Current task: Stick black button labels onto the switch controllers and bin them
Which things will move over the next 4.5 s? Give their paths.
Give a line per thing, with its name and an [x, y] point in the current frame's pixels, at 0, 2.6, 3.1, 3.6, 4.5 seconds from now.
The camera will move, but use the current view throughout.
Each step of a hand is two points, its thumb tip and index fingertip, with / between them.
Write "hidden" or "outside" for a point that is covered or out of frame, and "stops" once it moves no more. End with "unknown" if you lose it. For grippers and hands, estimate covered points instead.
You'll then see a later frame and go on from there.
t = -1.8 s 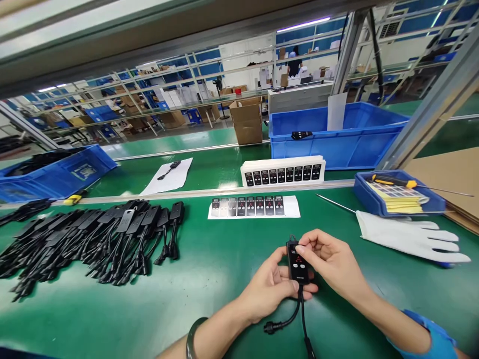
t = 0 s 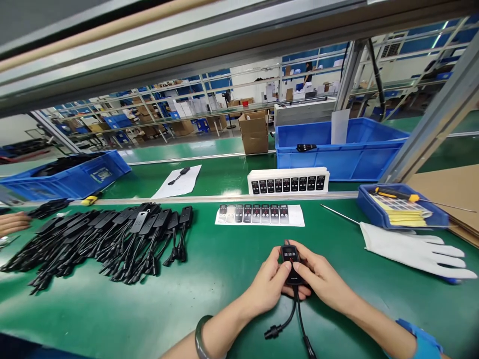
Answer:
black switch controller with cables: [292, 265] hidden [340, 225] stops
black switch controller with cables: [186, 215] [207, 208] [287, 258] [296, 266] [297, 267]
black button label: hidden hidden [309, 254] [297, 264] [299, 266]
left hand: [296, 260]/[296, 257] [217, 212]/[210, 210] [299, 278]/[289, 252] [307, 296]/[300, 258] [309, 286]/[301, 257]

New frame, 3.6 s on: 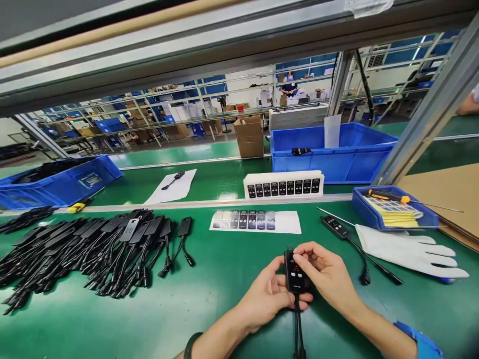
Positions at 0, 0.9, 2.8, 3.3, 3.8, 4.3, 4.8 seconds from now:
black switch controller with cables: [295, 271] [296, 273] hidden hidden [326, 231] stops
black switch controller with cables: [185, 226] [185, 226] [185, 226] [185, 226] [204, 226] [228, 226] [284, 266]
black button label: hidden hidden hidden hidden [294, 245] [297, 253] [292, 267]
left hand: [306, 304]/[298, 263] [309, 292]/[300, 263] [263, 246]/[250, 231] [266, 252]/[252, 228] [197, 229]/[187, 224] [238, 231]/[236, 228] [298, 291]/[291, 260]

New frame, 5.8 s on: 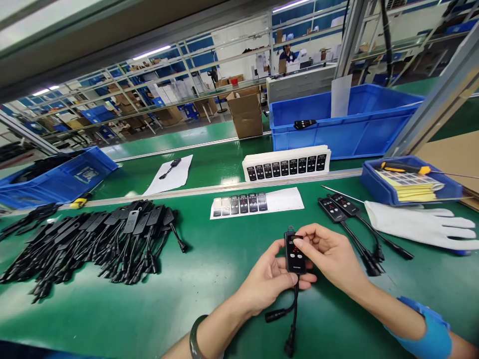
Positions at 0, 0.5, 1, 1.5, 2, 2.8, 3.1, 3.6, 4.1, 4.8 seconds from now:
black switch controller with cables: [295, 253] [296, 254] [296, 254] [287, 251] [285, 249] [317, 209] [322, 210] stops
black switch controller with cables: [168, 216] [168, 216] [168, 216] [168, 216] [168, 216] [168, 216] [168, 216] [168, 216] [167, 215] [269, 231]
black button label: [296, 252] [298, 254] [297, 253] [287, 249] [285, 247] hidden hidden hidden hidden hidden
black button label: [262, 201] [262, 201] [262, 201] [262, 201] [262, 201] [262, 201] [262, 201] [277, 210] [278, 249] [292, 235]
left hand: [307, 275]/[298, 246] [307, 272]/[298, 246] [308, 272]/[297, 252] [282, 242]/[289, 247] [289, 246]/[287, 239] [256, 232]/[257, 215] [252, 229]/[245, 213] [227, 218]/[220, 206] [178, 218]/[171, 216] [284, 241]/[272, 227]
right hand: [295, 240]/[296, 241] [295, 241]/[297, 241] [294, 239]/[301, 228] [285, 255]/[281, 232] [289, 245]/[279, 225] [324, 217]/[315, 204] [278, 201]/[273, 196] [286, 206]/[286, 206] [290, 247]/[292, 243] [307, 224]/[306, 231]

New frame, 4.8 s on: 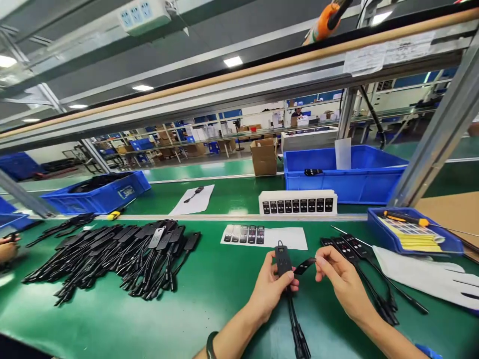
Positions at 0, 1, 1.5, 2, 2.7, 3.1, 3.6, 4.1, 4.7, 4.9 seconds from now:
black switch controller with cables: [283, 261] [306, 279] [307, 279] [309, 280] [306, 281] [298, 277] [299, 269] [347, 240] hidden hidden
black button label: [304, 266] [309, 278] [308, 278] [310, 280] [306, 280] [298, 275] [299, 267] hidden hidden hidden
left hand: [297, 271]/[286, 258] [316, 302]/[308, 272] [316, 300]/[308, 272] [317, 298]/[309, 274] [309, 289]/[304, 275] [297, 270]/[299, 267] [292, 263]/[296, 258] [262, 258]/[261, 243] [263, 258]/[253, 244] [256, 252]/[246, 241]
right hand: [317, 256]/[317, 263] [307, 262]/[312, 267] [306, 263]/[311, 268] [306, 264]/[312, 269] [303, 269]/[305, 258] [300, 278]/[295, 252] [300, 275]/[297, 247] [359, 245]/[354, 231] [264, 229]/[264, 231] [273, 233]/[274, 236]

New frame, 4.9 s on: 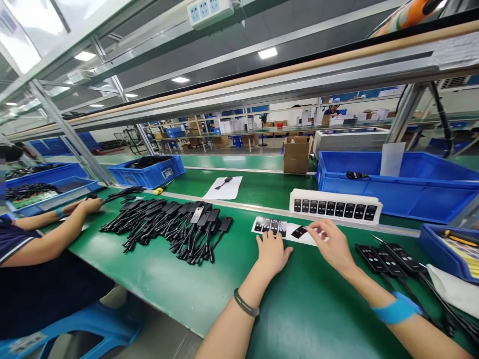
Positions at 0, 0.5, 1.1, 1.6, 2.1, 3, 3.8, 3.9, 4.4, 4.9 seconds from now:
black switch controller with cables: [225, 224] [239, 226] [335, 276] [346, 284] [350, 284] [350, 286] [335, 276] [333, 275] stops
black button label: [299, 232] [342, 270] [354, 276] [348, 281] [352, 281] [352, 285] [336, 274] [335, 272] stops
left hand: [286, 244]/[276, 232] [244, 228]/[237, 226] [347, 291]/[335, 276] [363, 306]/[345, 278] [365, 303]/[348, 279] [367, 300]/[350, 280] [333, 265]/[336, 270] [332, 263]/[335, 268] [341, 270]/[333, 270] [336, 267]/[329, 266]
right hand: [310, 229]/[309, 232] [359, 265]/[357, 269] [360, 259]/[361, 266] [351, 265]/[351, 271] [355, 265]/[357, 271] [351, 268]/[354, 273] [331, 290]/[331, 255] [330, 294]/[330, 252] [339, 272]/[326, 256] [340, 286]/[321, 255]

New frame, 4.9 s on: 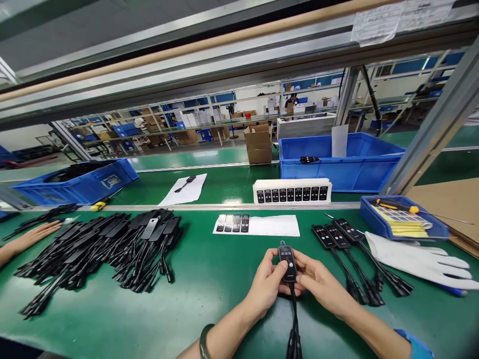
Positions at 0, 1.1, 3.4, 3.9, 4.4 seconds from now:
black switch controller with cables: [287, 264] [339, 228] hidden hidden hidden
black switch controller with cables: hidden hidden [184, 240] [185, 243] [271, 240]
bunch of black switch controllers: hidden hidden [178, 275] [186, 270] [186, 270]
left hand: [290, 259]/[287, 257] [284, 266]/[276, 238] [201, 240]/[174, 241] [193, 261]/[190, 245] [276, 250]/[274, 244]
right hand: [294, 277]/[277, 249] [334, 242]/[329, 227] unknown

